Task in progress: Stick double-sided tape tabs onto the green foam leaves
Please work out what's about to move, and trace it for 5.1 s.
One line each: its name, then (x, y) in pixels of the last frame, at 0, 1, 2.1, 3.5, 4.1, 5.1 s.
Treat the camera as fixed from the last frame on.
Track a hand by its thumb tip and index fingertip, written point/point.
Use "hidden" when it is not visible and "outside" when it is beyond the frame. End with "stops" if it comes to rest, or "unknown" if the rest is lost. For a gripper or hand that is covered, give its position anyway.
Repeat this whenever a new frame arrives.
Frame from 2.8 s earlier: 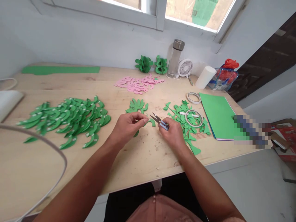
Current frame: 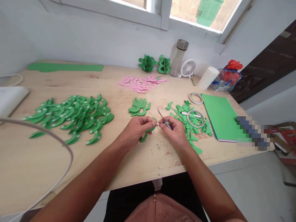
curved green foam leaf: (148, 131) (149, 131) (149, 131) (152, 125) (153, 124) (152, 132)
left hand: (158, 123)/(156, 127) (159, 125)/(158, 127) (159, 123)/(158, 127) (157, 124)/(162, 125) (157, 124)/(161, 126) (160, 124)/(159, 126)

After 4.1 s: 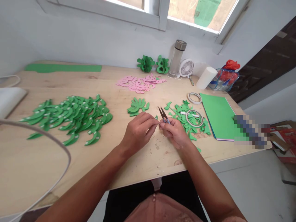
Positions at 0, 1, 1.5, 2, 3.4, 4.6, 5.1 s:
curved green foam leaf: (151, 124) (150, 132) (151, 133) (153, 126) (154, 126) (158, 122) (155, 120)
left hand: (155, 124)/(160, 126) (158, 124)/(157, 125) (157, 124)/(157, 126) (156, 123)/(156, 115) (155, 121)/(152, 113) (161, 126)/(158, 127) (158, 123)/(155, 125)

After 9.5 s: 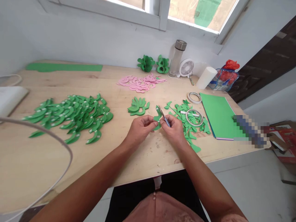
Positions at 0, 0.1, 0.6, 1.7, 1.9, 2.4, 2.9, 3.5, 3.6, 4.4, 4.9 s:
blue-handled thread snips: (165, 118) (165, 118) (167, 115) (164, 118) (161, 120) (162, 120) (161, 123) (162, 124) (162, 124) (163, 126) (168, 116)
curved green foam leaf: (157, 119) (157, 119) (158, 118) (147, 112) (146, 109) (147, 110) (148, 106) (148, 104) (148, 105) (148, 107) (146, 106)
left hand: (161, 124)/(158, 125) (161, 124)/(158, 126) (161, 124)/(158, 125) (152, 116)/(149, 114) (153, 116)/(153, 112) (153, 117)/(154, 114) (154, 117)/(153, 118) (155, 119)/(153, 119) (156, 119)/(154, 119) (156, 118)/(155, 120) (156, 121)/(157, 122)
right hand: (160, 122)/(160, 123) (160, 122)/(161, 123) (161, 121)/(162, 123) (159, 122)/(161, 123) (157, 125)/(158, 125) (160, 122)/(154, 129) (160, 123)/(154, 132) (161, 125)/(156, 135) (161, 125)/(156, 135) (162, 127)/(157, 137) (163, 121)/(160, 124)

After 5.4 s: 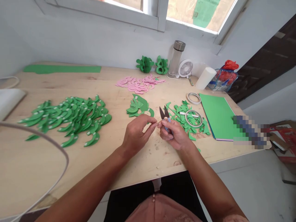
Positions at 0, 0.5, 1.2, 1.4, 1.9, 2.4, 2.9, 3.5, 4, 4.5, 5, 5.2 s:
blue-handled thread snips: (166, 118) (166, 118) (168, 117) (170, 116) (171, 115) (170, 116) (174, 115) (168, 117) (165, 119) stops
curved green foam leaf: (144, 107) (144, 107) (145, 107) (145, 107) (149, 118) (154, 115) (159, 111) stops
right hand: (162, 121)/(159, 127) (161, 123)/(163, 128) (161, 122)/(165, 127) (162, 120)/(165, 124) (162, 118)/(161, 120) (161, 119)/(163, 124) (165, 117)/(166, 120) (161, 121)/(162, 125) (161, 122)/(161, 127) (160, 122)/(160, 127) (160, 122)/(158, 125) (160, 121)/(158, 125)

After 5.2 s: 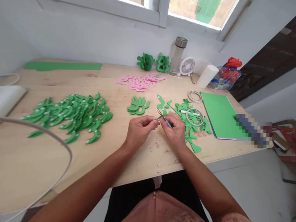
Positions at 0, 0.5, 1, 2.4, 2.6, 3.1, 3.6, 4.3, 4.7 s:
right hand: (161, 119)/(159, 124) (161, 120)/(160, 124) (162, 120)/(160, 124) (161, 121)/(158, 125) (161, 121)/(159, 125) (161, 121)/(158, 125) (160, 122)/(157, 124) (164, 117)/(164, 116) (160, 120)/(161, 124)

